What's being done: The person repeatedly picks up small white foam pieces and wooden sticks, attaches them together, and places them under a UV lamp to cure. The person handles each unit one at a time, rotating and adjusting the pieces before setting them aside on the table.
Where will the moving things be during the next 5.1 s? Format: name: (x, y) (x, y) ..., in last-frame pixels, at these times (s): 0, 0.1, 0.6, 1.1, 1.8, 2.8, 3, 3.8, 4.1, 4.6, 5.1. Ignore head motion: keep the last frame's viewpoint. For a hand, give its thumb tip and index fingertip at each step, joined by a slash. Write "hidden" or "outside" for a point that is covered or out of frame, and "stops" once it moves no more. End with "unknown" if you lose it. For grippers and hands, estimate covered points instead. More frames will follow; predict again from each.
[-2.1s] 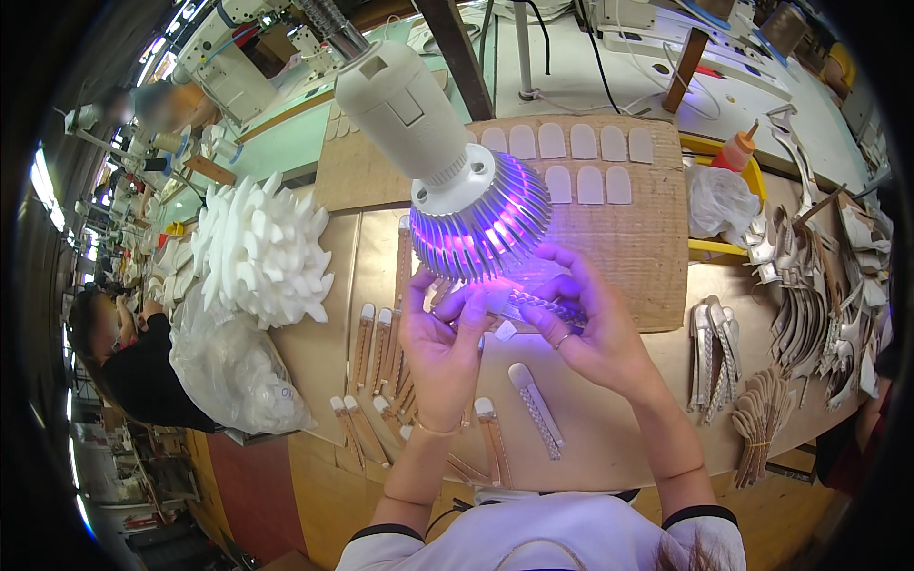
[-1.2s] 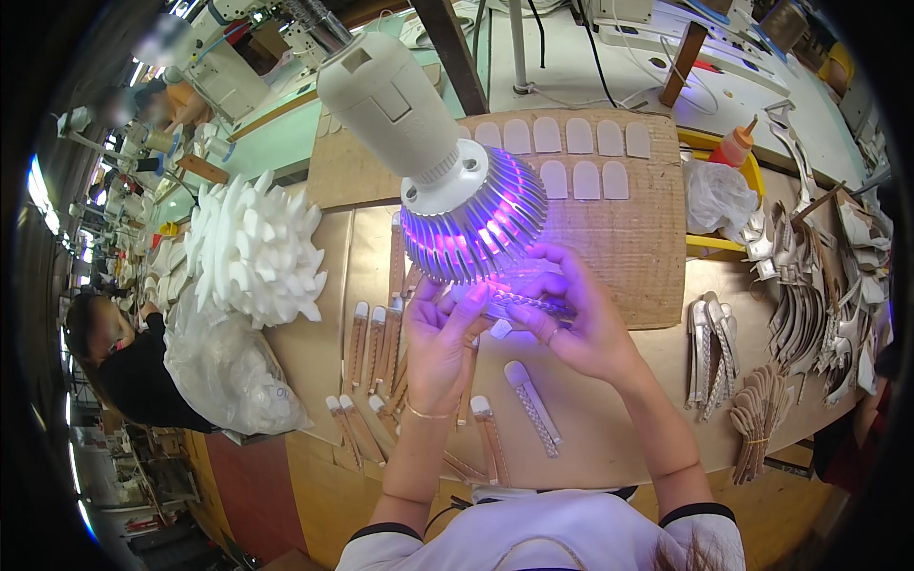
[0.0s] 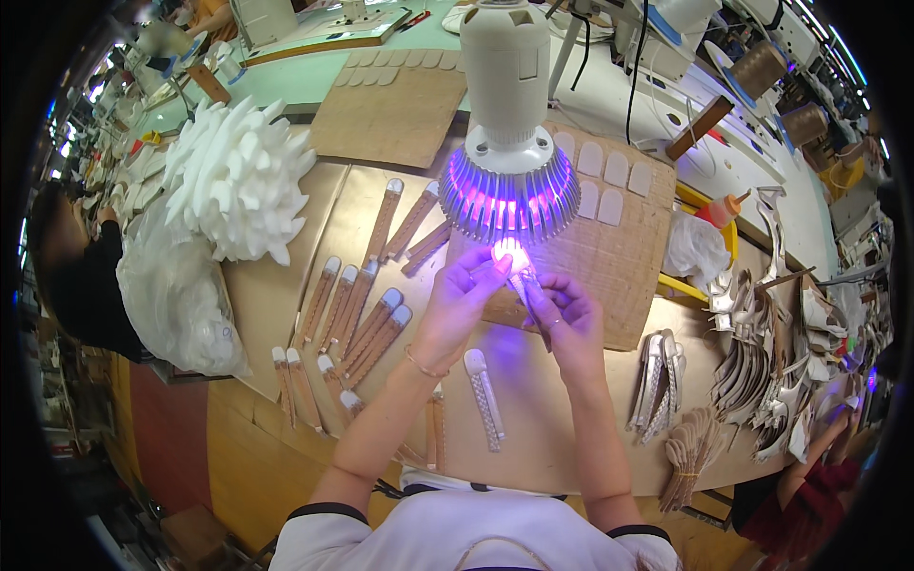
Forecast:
braided strap with rounded tip: (527, 293) (534, 291) (544, 287) (530, 304) (574, 341) (502, 322) (510, 326) (657, 352) (649, 372) stops
braided strap with rounded tip: (484, 398) (484, 398) (484, 398) (484, 398) (484, 398) (484, 398) (484, 398) (484, 398) (484, 398) (512, 395) (577, 323)
small white rounded tab: (508, 254) (520, 255) (533, 258) (517, 269) hidden hidden hidden hidden hidden hidden hidden
left hand: (506, 265)/(509, 249) (508, 273)/(506, 252) (523, 285)/(506, 251) (520, 271)/(513, 245) (546, 315)/(553, 296) (495, 289)/(519, 302) (501, 291)/(524, 301) (502, 324)/(505, 301) (434, 327)/(436, 313) (518, 239)/(513, 220) (608, 207)/(603, 192)
right hand: (531, 292)/(534, 280) (537, 289)/(540, 277) (543, 290)/(549, 282) (528, 312)/(535, 301) (576, 348)/(585, 336) (526, 305)/(517, 298) (526, 304)/(522, 296) (638, 387)/(643, 367) (602, 382)/(635, 358) (502, 394)/(511, 381) (571, 310)/(571, 310)

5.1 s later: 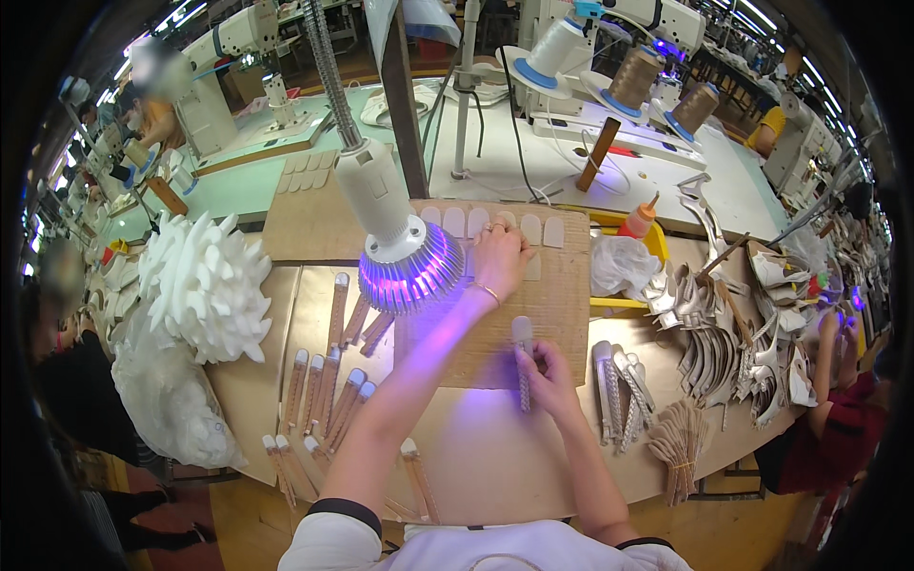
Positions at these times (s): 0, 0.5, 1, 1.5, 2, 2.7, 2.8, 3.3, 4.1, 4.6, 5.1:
braided strap with rounded tip: (524, 363) (523, 371) (454, 353) (452, 344) (446, 345) (448, 345) (448, 344) (450, 345) (444, 355) (446, 356) (446, 365)
small white rounded tab: (530, 264) (453, 300) (426, 323) (422, 330) (415, 330) (416, 330) (416, 330) (417, 329) (414, 334) (410, 335) (411, 343)
left hand: (530, 254)/(522, 241) (426, 289)/(425, 275) (423, 333)/(407, 308) (411, 335)/(392, 310) (408, 338)/(389, 308) (405, 334)/(391, 310) (402, 334)/(389, 311) (407, 338)/(388, 311) (401, 331)/(413, 325) (402, 332)/(412, 326) (425, 344)/(422, 330)
right hand: (518, 354)/(520, 353) (518, 354)/(513, 353) (455, 361)/(453, 353) (447, 352)/(445, 343) (437, 354)/(441, 350) (439, 348)/(439, 353) (440, 345)/(440, 355) (439, 343)/(438, 357) (433, 358)/(438, 363) (439, 362)/(439, 367) (446, 373)/(446, 380)

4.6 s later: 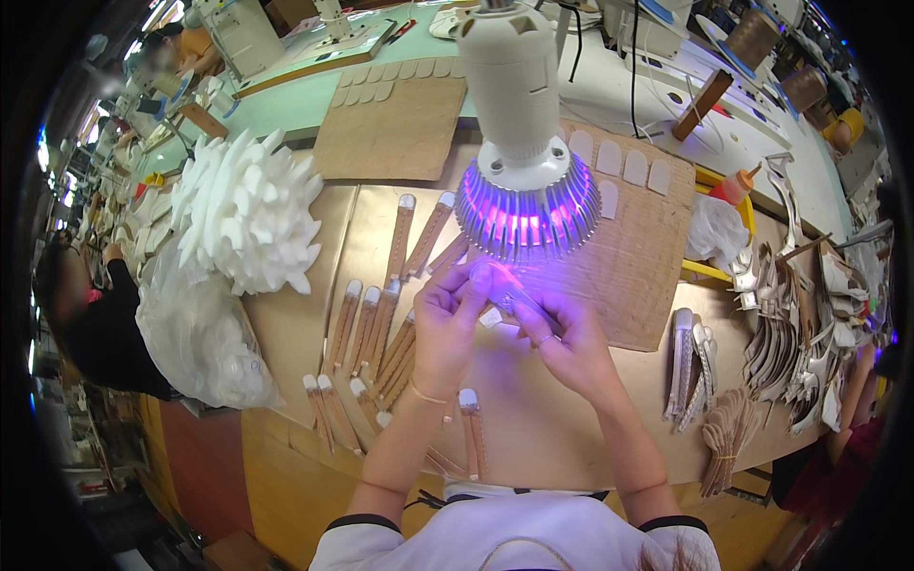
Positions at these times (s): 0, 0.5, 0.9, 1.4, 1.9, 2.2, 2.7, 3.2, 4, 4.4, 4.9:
braided strap with rounded tip: (526, 303) (523, 311) (510, 357) (698, 364) stops
braided strap with rounded tip: (448, 256) (448, 256) (448, 256) (448, 256) (457, 241) (424, 224) (594, 362) (619, 339) (551, 332) (544, 304) (539, 297)
small white rounded tab: (607, 200) (607, 200) (607, 200) (607, 200) (607, 200) (607, 200) (607, 200) (598, 199) (514, 285) stops
left hand: (483, 272)/(494, 266) (511, 290)/(507, 272) (491, 327)/(491, 318) (484, 356)/(484, 341) (442, 258)/(445, 239) (414, 250)/(415, 239) (559, 386)/(566, 364) (596, 182)/(585, 177) (505, 292)/(484, 256) (499, 289)/(465, 240) (496, 283)/(466, 244)
right hand: (521, 310)/(517, 315) (528, 325)/(523, 331) (531, 386)/(538, 384) (718, 382)/(752, 372) (620, 401)/(639, 374) (618, 400)/(636, 370) (595, 346)/(582, 333) (626, 324)/(613, 318) (551, 339)/(547, 341) (542, 313)/(535, 314) (534, 304)/(528, 305)

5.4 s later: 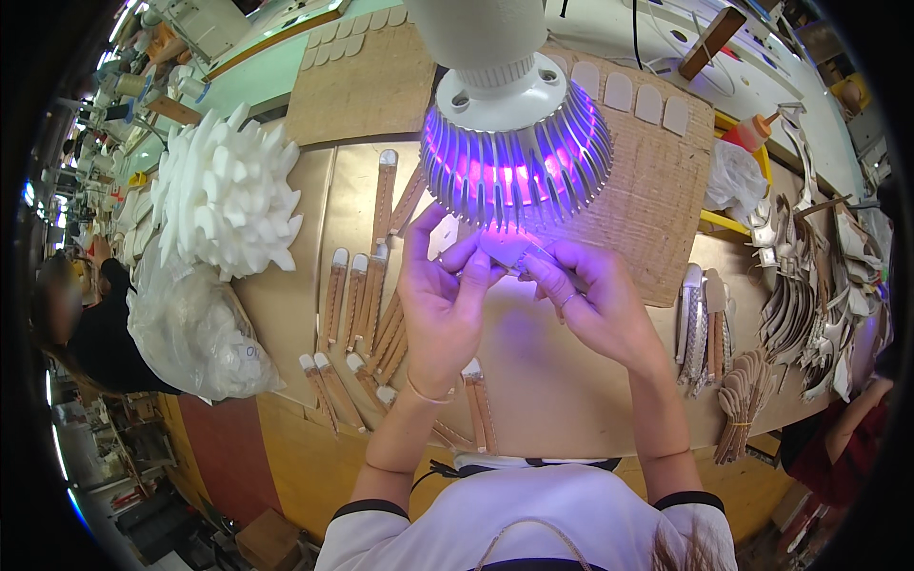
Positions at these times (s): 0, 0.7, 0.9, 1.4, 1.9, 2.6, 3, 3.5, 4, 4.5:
braided strap with rounded tip: (540, 263) (540, 272) (541, 272) (541, 274) (543, 276) (535, 274) (551, 260) (567, 290) (578, 317) (590, 305)
small white rounded tab: (507, 243) (507, 250) (507, 251) (505, 247) (509, 249) (503, 251) (522, 225) hidden hidden hidden
left hand: (485, 248)/(446, 204) (485, 259)/(451, 213) (483, 259)/(454, 218) (478, 253)/(454, 218) (481, 257)/(453, 220) (501, 245)/(456, 213) (532, 239)/(517, 207) (565, 257)/(566, 252) (567, 263)/(578, 261) (574, 319)/(565, 286)
right hand: (535, 267)/(532, 273) (536, 275)/(538, 287) (534, 276)/(535, 290) (533, 270)/(540, 277) (539, 278)/(540, 290) (534, 277)/(526, 279) (550, 251)/(546, 258) (572, 270)/(566, 281) (579, 296)/(574, 308) (593, 301)/(586, 303)

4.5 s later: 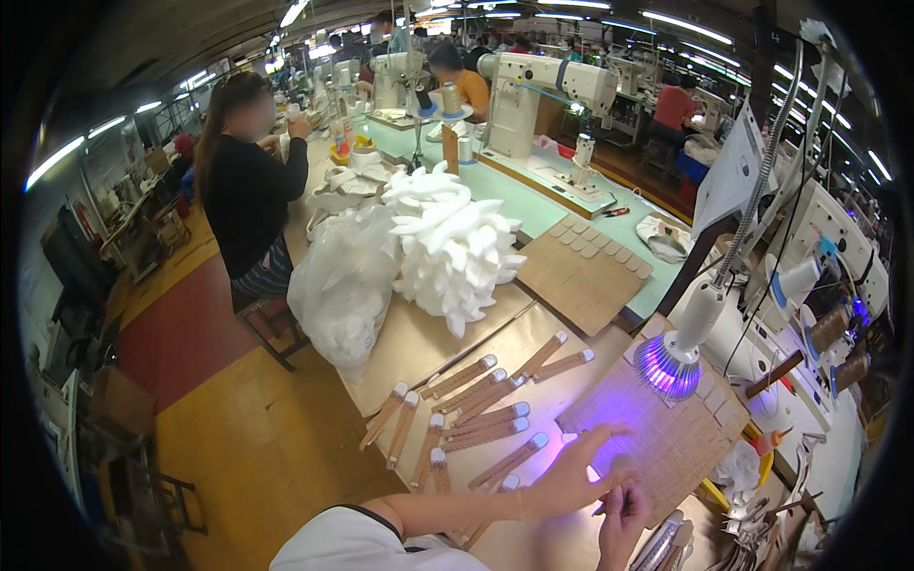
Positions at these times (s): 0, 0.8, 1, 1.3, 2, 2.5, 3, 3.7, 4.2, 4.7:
braided strap with rounded tip: (617, 485) (632, 521) hidden hidden hidden (644, 526) (675, 568) (664, 553) stops
braided strap with rounded tip: (563, 365) (563, 365) (563, 365) (563, 365) (563, 365) (563, 365) (563, 365) (563, 365) (573, 357) (589, 420)
left hand: (633, 460)/(632, 449) (442, 558)/(478, 562) outside outside unknown
right hand: (617, 488)/(608, 490) (637, 506)/(628, 508) (635, 508)/(626, 508) (640, 515)/(632, 515) (627, 511)/(618, 514) (636, 525)/(623, 530) (674, 568)/(691, 561) (631, 525)/(639, 519) (611, 519)/(620, 510) (621, 508)/(630, 499)

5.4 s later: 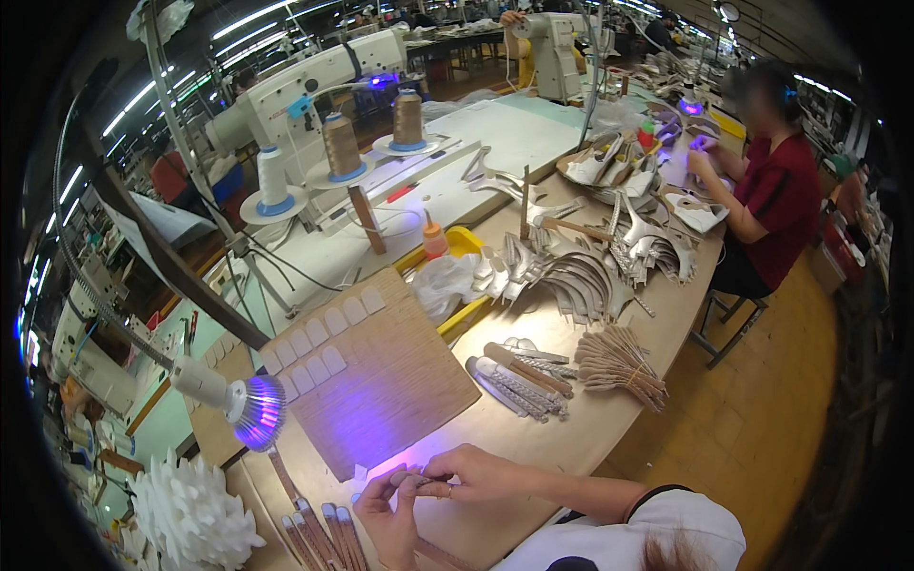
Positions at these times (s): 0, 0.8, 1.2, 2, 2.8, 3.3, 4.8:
braided strap with rounded tip: (424, 480) (431, 453) (435, 439) (441, 426) (451, 414) (447, 414) (354, 424)
small white rounded tab: (333, 360) (333, 360) (333, 360) (333, 360) (350, 398) (364, 426) (326, 435)
left hand: (407, 477)/(398, 468) (308, 472)/(289, 456) (333, 442)/(306, 429) (340, 389)/(324, 380) (366, 354)/(359, 353) (369, 418)/(361, 413) (333, 443)/(315, 431)
right hand: (424, 492)/(428, 484) (426, 461)/(424, 458) (433, 445)/(431, 440) (442, 431)/(451, 429) (448, 415)/(453, 412) (447, 415)/(452, 411) (361, 431)/(340, 390)

